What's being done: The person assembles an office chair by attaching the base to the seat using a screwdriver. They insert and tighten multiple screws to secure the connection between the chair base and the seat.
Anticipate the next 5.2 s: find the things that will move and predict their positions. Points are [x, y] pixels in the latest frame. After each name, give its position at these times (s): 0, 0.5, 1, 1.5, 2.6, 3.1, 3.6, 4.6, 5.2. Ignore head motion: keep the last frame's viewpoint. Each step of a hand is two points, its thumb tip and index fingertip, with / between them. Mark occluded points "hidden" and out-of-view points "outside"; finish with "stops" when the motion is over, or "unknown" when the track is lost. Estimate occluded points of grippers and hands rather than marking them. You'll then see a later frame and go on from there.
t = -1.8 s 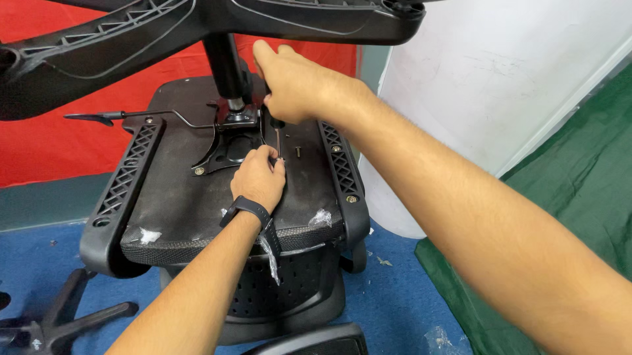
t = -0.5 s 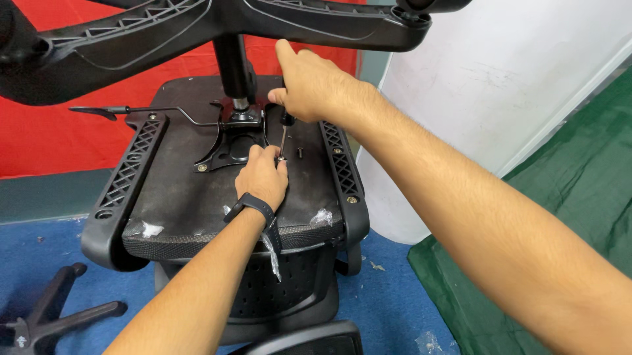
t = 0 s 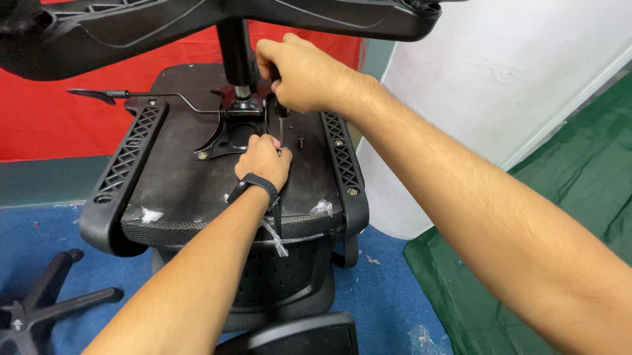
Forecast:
black-handled screwdriver: [281, 109] [278, 107] [274, 116] [285, 103] [345, 182] [346, 185] [346, 183] [338, 164] [316, 165]
small metal screw: [280, 150] [283, 151] [284, 152] [283, 150] [280, 152] [282, 152] [304, 157] [347, 109] [347, 109]
left hand: [286, 152]/[276, 147] [291, 150]/[273, 149] [290, 153]/[275, 151] [290, 149]/[275, 147] [295, 157]/[279, 150] [297, 158]/[282, 151] [314, 166]/[305, 158] [284, 152]/[278, 141] [178, 166]/[163, 163]
right hand: [276, 89]/[271, 76] [274, 76]/[264, 71] [249, 89]/[256, 68] [282, 78]/[296, 62] [372, 194]/[377, 199] [366, 193]/[375, 196] [364, 190]/[374, 190] [335, 196]/[355, 180] [326, 204]/[336, 185]

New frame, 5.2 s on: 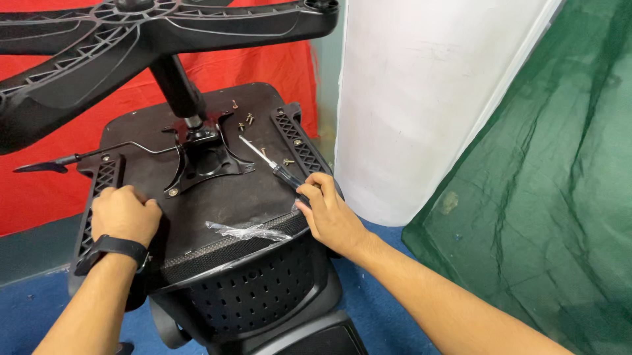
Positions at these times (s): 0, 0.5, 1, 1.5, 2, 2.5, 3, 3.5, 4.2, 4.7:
black-handled screwdriver: [280, 172] [282, 150] [255, 142] [276, 131] [263, 154] [253, 156] [244, 159] [241, 159] [238, 161] [231, 157]
black office chair: [207, 192] [208, 188] [214, 181] [242, 179] [249, 176] stops
small metal screw: [173, 191] [173, 191] [173, 191] [173, 191] [243, 182] [241, 179] [247, 174] [249, 165] stops
left hand: [154, 202]/[139, 202] [126, 226]/[101, 217] [159, 217]/[127, 216] [207, 210]/[171, 196] [224, 189]/[213, 190] [226, 183]/[214, 180] [235, 181]/[231, 178] stops
right hand: [298, 206]/[302, 186] [297, 173]/[300, 153] [265, 141]/[268, 120] [278, 115]/[282, 92] [254, 134]/[251, 108] [243, 130]/[243, 108] [224, 121]/[225, 103] [210, 114]/[213, 97] [193, 119]/[204, 103] [192, 121]/[202, 105]

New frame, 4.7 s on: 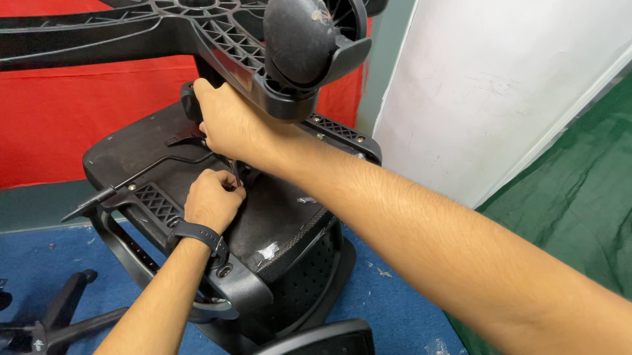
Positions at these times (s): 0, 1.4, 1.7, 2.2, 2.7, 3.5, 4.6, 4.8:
right hand: [204, 126]/[216, 112] [189, 120]/[209, 109] [214, 127]/[207, 103] [203, 133]/[214, 113] [212, 131]/[231, 116] [207, 132]/[216, 114] [193, 150]/[179, 125] [173, 140]/[190, 113]

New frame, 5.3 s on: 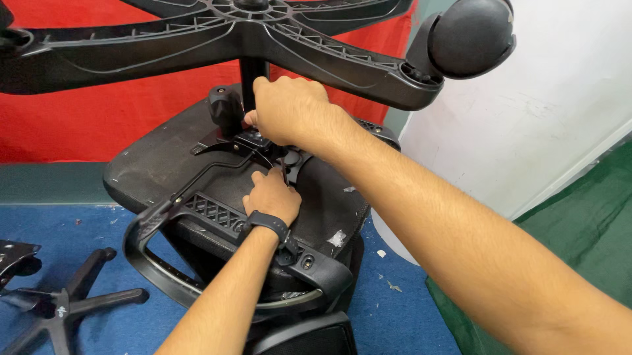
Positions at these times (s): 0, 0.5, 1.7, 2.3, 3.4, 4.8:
right hand: [254, 122]/[268, 103] [268, 119]/[273, 109] [269, 147]/[265, 111] [284, 136]/[272, 119] [276, 132]/[280, 111] [273, 135]/[280, 103]

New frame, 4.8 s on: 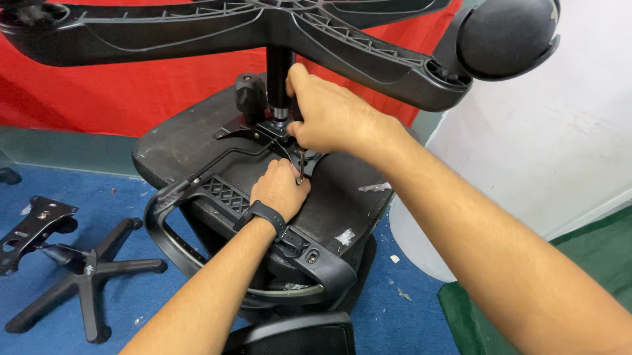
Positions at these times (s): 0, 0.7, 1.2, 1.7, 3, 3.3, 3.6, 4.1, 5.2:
right hand: [292, 129]/[302, 96] [298, 122]/[299, 102] [293, 133]/[301, 102] [288, 115]/[306, 96] [291, 126]/[280, 106] [285, 125]/[284, 114] [285, 122]/[295, 106] [290, 133]/[289, 116] [299, 125]/[326, 102]

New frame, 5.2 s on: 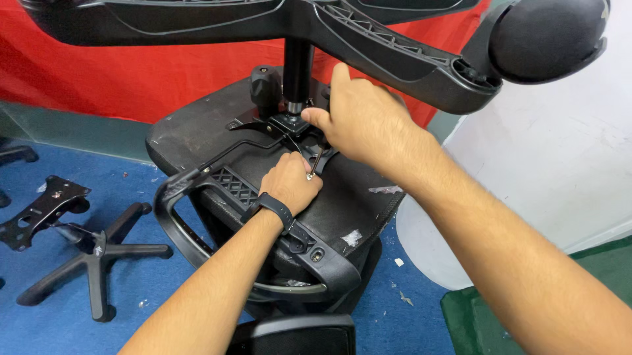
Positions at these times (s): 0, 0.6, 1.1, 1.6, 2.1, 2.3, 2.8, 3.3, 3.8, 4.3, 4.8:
black-handled screwdriver: [323, 148] [322, 137] [320, 146] [315, 147] [311, 145] [309, 162] [313, 151] [310, 150] [314, 149] [310, 132] [317, 147]
right hand: [316, 121]/[345, 99] [324, 130]/[308, 95] [309, 124]/[323, 93] [301, 115]/[316, 91] [302, 131]/[302, 119] [297, 134]/[304, 104] [309, 125]/[309, 115] [308, 133]/[296, 90] [298, 128]/[313, 96] [321, 135]/[304, 126] [296, 118]/[319, 88]

